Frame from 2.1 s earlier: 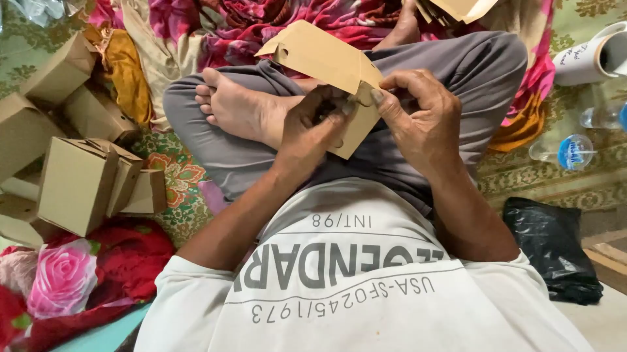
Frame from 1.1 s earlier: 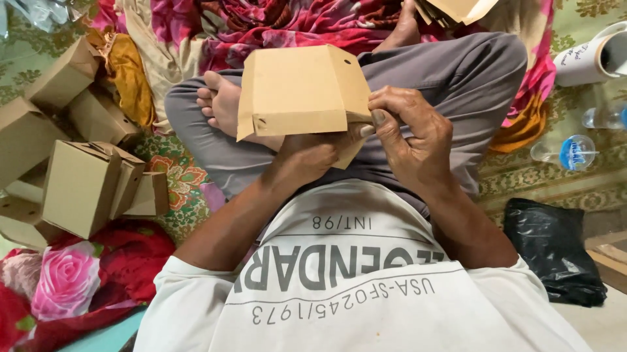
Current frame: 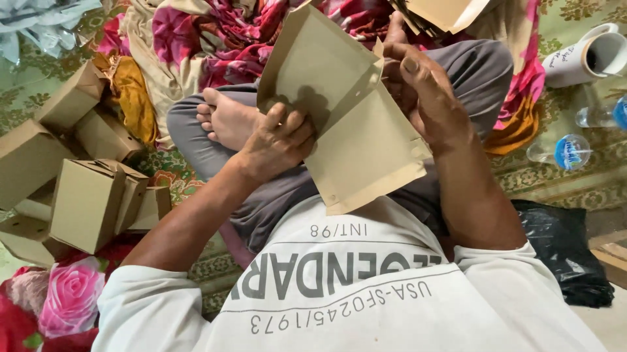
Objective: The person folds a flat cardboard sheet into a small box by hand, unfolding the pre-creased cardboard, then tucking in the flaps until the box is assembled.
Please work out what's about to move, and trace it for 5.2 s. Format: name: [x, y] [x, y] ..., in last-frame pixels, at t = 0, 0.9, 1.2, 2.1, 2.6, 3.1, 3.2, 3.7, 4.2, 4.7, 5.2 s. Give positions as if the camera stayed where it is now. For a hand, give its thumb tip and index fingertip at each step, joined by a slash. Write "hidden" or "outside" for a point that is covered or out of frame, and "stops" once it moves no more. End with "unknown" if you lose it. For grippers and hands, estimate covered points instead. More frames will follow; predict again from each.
brown cardboard box blank: [341, 112] [355, 109] [350, 113] [343, 121] [326, 132] [334, 134] [332, 136] [333, 136] [337, 136] [335, 136] [344, 142]
left hand: [306, 128]/[308, 132] [314, 124]/[328, 96] [306, 120]/[322, 100] [299, 83]/[289, 47] [286, 82]/[292, 70] [296, 93]/[307, 72] [300, 93]/[311, 74] [318, 103]/[306, 75] [316, 93]/[324, 92] [313, 133]/[331, 104] [331, 122]/[347, 90]
right hand: [406, 62]/[379, 52] [386, 93]/[390, 84] [379, 103]/[374, 71] [368, 108]/[362, 94] [354, 141]/[359, 98] [363, 124]/[364, 91] [355, 115]/[365, 88] [362, 95]/[364, 82] [372, 92]/[365, 81] [363, 103]/[358, 87] [357, 103]/[349, 92]

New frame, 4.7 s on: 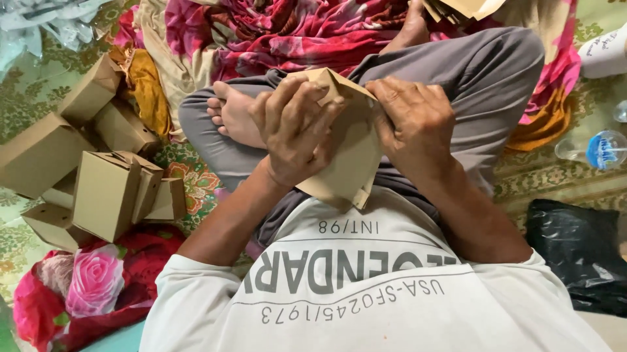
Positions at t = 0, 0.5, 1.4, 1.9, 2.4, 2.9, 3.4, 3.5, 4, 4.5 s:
brown cardboard box blank: [343, 135] [351, 142] [340, 134] [337, 138] [334, 137] [317, 117] [314, 117] [313, 115] [322, 111] [334, 109]
left hand: [320, 132]/[339, 102] [337, 122]/[355, 88] [314, 100]/[330, 79] [320, 94]/[329, 83] [322, 92]/[327, 83] [327, 150]/[333, 139] [352, 120]/[348, 130] [355, 117]/[352, 135] [356, 122]/[341, 144] [357, 126]/[367, 125]
right hand: [374, 100]/[368, 83] [367, 100]/[359, 89] [368, 109]/[380, 92] [365, 113]/[365, 103] [360, 107]/[361, 92] [355, 103]/[353, 89] [349, 105]/[350, 89] [352, 103]/[351, 88] [340, 112]/[342, 83] [341, 117]/[361, 44]

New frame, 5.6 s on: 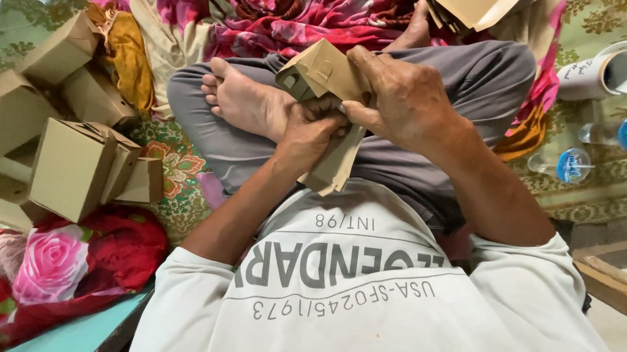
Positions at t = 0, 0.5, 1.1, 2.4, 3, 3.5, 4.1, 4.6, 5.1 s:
brown cardboard box blank: [331, 98] [328, 96] [327, 90] [325, 91] [322, 93] [319, 94] [316, 94] stops
left hand: [346, 117]/[350, 118] [346, 115]/[352, 112] [345, 101]/[350, 104] [340, 110]/[347, 109] [340, 115]/[350, 108] [337, 116]/[346, 115] [333, 111]/[328, 120] [330, 102]/[334, 105] [330, 106]/[334, 98]
right hand: [345, 103]/[354, 60] [347, 101]/[369, 92] [366, 81]/[363, 74] [361, 85]/[357, 82] [357, 86]/[354, 83] [351, 92]/[352, 93] [349, 91]/[354, 93] [349, 85]/[348, 86] [346, 88]/[345, 84]

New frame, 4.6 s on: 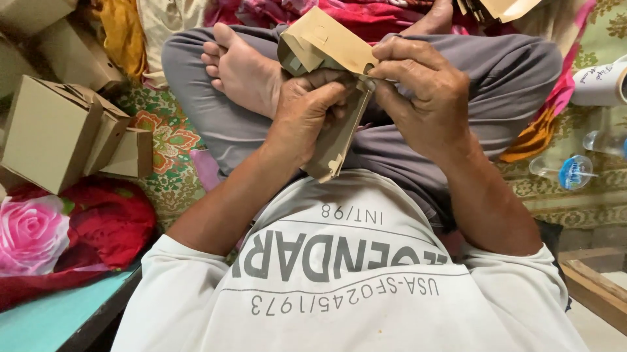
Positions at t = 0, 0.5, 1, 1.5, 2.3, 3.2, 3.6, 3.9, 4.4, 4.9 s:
brown cardboard box blank: [333, 76] [331, 73] [333, 72] [331, 75] [335, 76] [330, 75] [340, 110] [340, 112] [340, 111] [335, 107]
left hand: [347, 88]/[352, 92] [346, 92]/[352, 84] [356, 97]/[364, 82] [357, 96]/[361, 83] [353, 95]/[358, 95] [363, 91]/[364, 86] [382, 90]/[380, 87] [386, 84]/[388, 89] [386, 79]/[376, 81] [385, 87]/[378, 66]
right hand: [373, 72]/[373, 73] [368, 74]/[369, 70] [369, 74]/[372, 71] [364, 81]/[368, 74] [371, 83]/[378, 70] [371, 78]/[373, 68] [394, 73]/[390, 67] [397, 70]/[391, 62] [397, 69]/[390, 62] [394, 74]/[389, 68]

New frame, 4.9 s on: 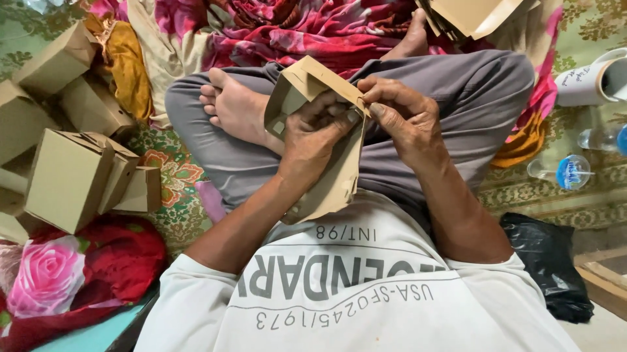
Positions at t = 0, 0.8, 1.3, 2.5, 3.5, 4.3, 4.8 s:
brown cardboard box blank: [319, 135] [325, 147] [320, 118] [325, 132] [358, 150] [349, 154] [346, 155]
left hand: [362, 113]/[355, 96] [359, 108]/[361, 111] [339, 109]/[344, 131] [351, 140]/[349, 150] [386, 177]/[353, 185] [343, 168]/[349, 161] [338, 132]/[347, 133]
right hand: [369, 102]/[364, 97] [369, 106]/[365, 99] [363, 120]/[365, 105] [362, 150]/[367, 125] [373, 158]/[389, 123] [359, 155]/[378, 122] [353, 157]/[378, 121]

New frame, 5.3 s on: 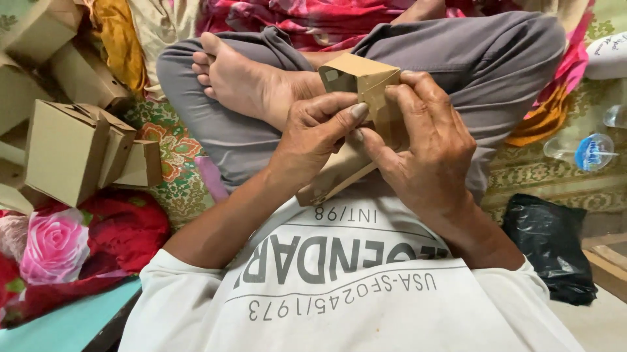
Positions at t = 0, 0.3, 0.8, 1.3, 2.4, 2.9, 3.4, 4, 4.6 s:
left hand: [360, 108]/[370, 109] [366, 110]/[373, 117] [381, 113]/[377, 130] [373, 115]/[380, 111] [375, 113]/[371, 110] [372, 116]/[369, 116] [372, 116]/[370, 118] [364, 111]/[363, 114] [368, 120]/[368, 126]
right hand: [363, 122]/[393, 90] [375, 120]/[397, 95] [406, 110]/[403, 98] [408, 119]/[402, 107] [398, 109]/[402, 112] [401, 109]/[407, 112] [396, 111]/[404, 116] [405, 109]/[410, 108] [398, 102]/[407, 106]

